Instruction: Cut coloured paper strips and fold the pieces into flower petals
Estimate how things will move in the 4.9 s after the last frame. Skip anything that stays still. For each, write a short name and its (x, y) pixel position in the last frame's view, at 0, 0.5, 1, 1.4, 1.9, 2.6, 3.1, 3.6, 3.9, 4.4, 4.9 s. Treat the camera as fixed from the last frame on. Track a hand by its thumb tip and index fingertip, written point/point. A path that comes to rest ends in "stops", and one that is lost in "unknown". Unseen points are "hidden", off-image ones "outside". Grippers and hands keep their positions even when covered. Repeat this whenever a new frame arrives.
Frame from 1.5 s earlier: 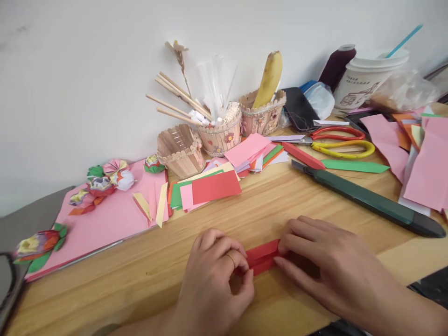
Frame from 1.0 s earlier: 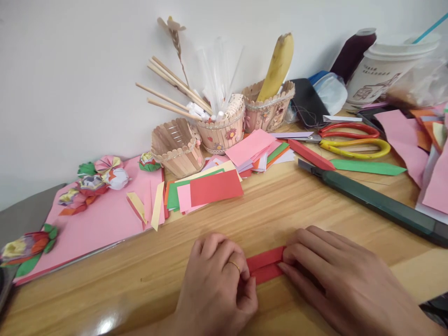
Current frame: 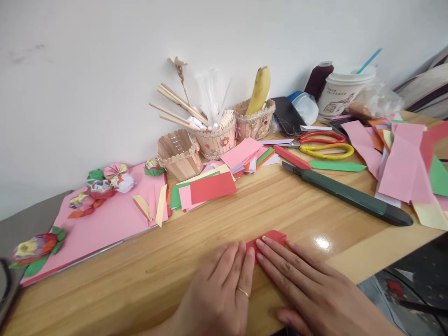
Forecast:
red paper strip folded into a narrow petal: (256, 248) (254, 249) (257, 249) (255, 249) (255, 252) (250, 247) (255, 244) (253, 241) (250, 242) (246, 243) (248, 227)
left hand: (239, 281)/(251, 254) (241, 290)/(254, 259) (241, 292)/(252, 259) (243, 293)/(254, 261) (245, 275)/(249, 268) (236, 247)/(237, 255) (246, 253)/(245, 256) (237, 258)/(247, 253) (236, 254)/(243, 252) (230, 248)/(240, 251) (225, 226)/(236, 229)
right hand: (273, 304)/(255, 257) (274, 296)/(255, 258) (286, 289)/(271, 250) (282, 287)/(263, 250) (282, 265)/(263, 257) (260, 238)/(265, 247) (265, 232)/(271, 237) (273, 232)/(269, 228) (246, 250)/(242, 249) (258, 240)/(261, 251) (262, 223)/(267, 235)

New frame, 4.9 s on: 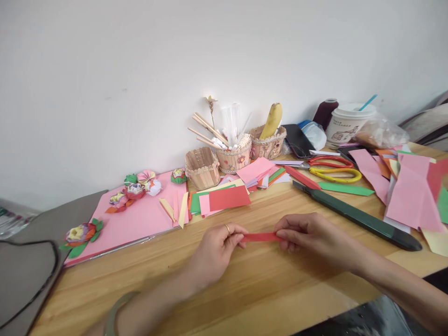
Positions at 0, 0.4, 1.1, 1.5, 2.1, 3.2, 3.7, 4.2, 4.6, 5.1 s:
red paper strip folded into a narrow petal: (260, 238) (272, 214) (187, 198) stops
red rectangular paper piece: (229, 198) (229, 198) (224, 197) (238, 193) (258, 251) (264, 250) (264, 249) stops
left hand: (240, 233)/(249, 236) (225, 224)/(234, 225) (240, 245)/(253, 249) (239, 241)/(251, 244) (256, 261)/(257, 272) (239, 248)/(245, 251) unknown
right hand: (274, 232)/(279, 245) (283, 213)/(284, 223) (219, 204)/(213, 205) (244, 199)/(241, 204) (279, 257)/(275, 263) unknown

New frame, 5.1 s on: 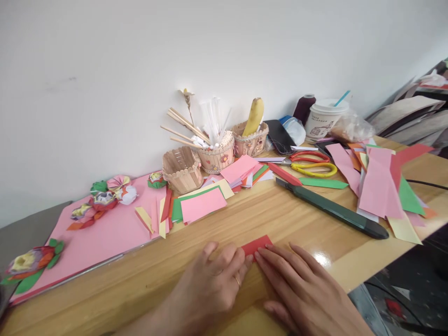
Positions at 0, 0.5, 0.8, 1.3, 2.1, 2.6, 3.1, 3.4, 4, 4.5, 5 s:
red rectangular paper piece: (250, 249) (245, 255) (243, 255) (243, 256) (250, 271) (245, 245) (236, 243) (252, 250) (250, 251) (249, 247) (248, 247)
left hand: (246, 274)/(253, 256) (229, 290)/(230, 268) (227, 289)/(230, 267) (224, 287)/(229, 269) (233, 271)/(233, 241) (236, 263)/(237, 231) (229, 264)/(241, 244) (232, 264)/(244, 264) (229, 260)/(234, 245) (228, 268)/(238, 260) (228, 270)/(238, 260)
right hand: (263, 299)/(257, 258) (284, 283)/(271, 250) (260, 293)/(249, 257) (288, 276)/(274, 249) (279, 264)/(268, 263) (258, 297)/(241, 265) (265, 285)/(241, 265) (255, 286)/(234, 265) (254, 273)/(246, 275) (252, 271)/(251, 278) (252, 259)/(252, 270)

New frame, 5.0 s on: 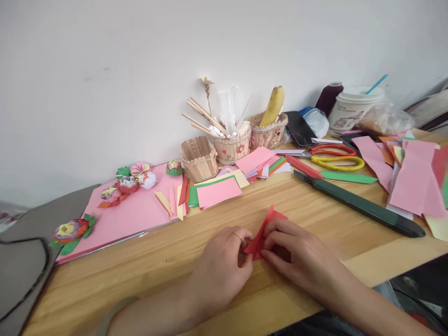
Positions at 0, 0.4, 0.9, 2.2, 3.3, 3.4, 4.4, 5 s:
red rectangular paper piece: (264, 234) (263, 233) (266, 234) (266, 256) (278, 271) (277, 271) (274, 275) (273, 275)
left hand: (243, 254)/(254, 246) (243, 253)/(253, 246) (252, 276)/(257, 259) (243, 239)/(244, 238) (255, 252)/(259, 242) (255, 251)/(260, 241) (255, 251)/(259, 247) (255, 254)/(262, 246)
right hand: (268, 246)/(268, 257) (268, 244)/(266, 256) (268, 245)/(265, 254) (258, 288)/(246, 257) (272, 229)/(272, 238) (271, 230)/(270, 239) (269, 249)/(263, 247) (273, 251)/(263, 248)

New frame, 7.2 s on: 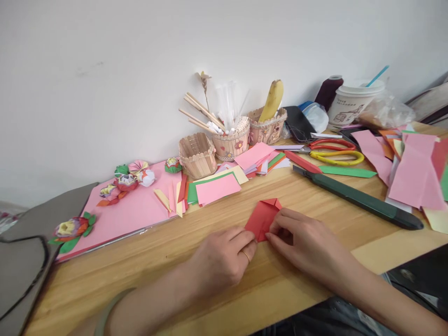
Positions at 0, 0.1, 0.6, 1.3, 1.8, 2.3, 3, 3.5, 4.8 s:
red rectangular paper piece: (260, 222) (260, 223) (261, 221) (273, 253) (275, 251) (275, 254) (272, 255) (276, 253) (264, 231)
left hand: (254, 247)/(256, 246) (252, 247)/(256, 246) (258, 248)/(259, 243) (254, 241)/(253, 244) (255, 239)/(256, 236) (252, 241)/(258, 234) (256, 240)/(260, 234) (256, 243)/(264, 234) (258, 247)/(255, 247)
right hand: (272, 230)/(277, 240) (272, 230)/(277, 240) (275, 231)/(270, 236) (270, 240)/(265, 243) (267, 220)/(266, 224) (272, 237)/(261, 233) (276, 233)/(251, 227) (311, 243)/(298, 249) (287, 231)/(291, 242)

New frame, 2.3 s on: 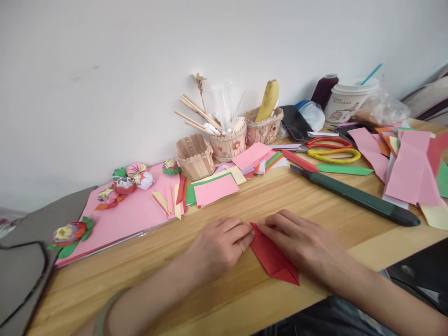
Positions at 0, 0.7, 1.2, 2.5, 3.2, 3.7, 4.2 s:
red rectangular paper piece: (273, 254) (271, 255) (275, 253) (262, 231) stops
left hand: (250, 241)/(256, 234) (254, 240)/(258, 234) (254, 243)/(262, 234) (256, 247)/(254, 247) (250, 237)/(253, 246) (250, 237)/(251, 246) (250, 236)/(263, 238)
right hand: (270, 237)/(259, 233) (274, 233)/(250, 228) (308, 242)/(296, 248) (285, 231)/(289, 241) (282, 225)/(288, 235) (281, 226)/(289, 234) (292, 230)/(281, 235)

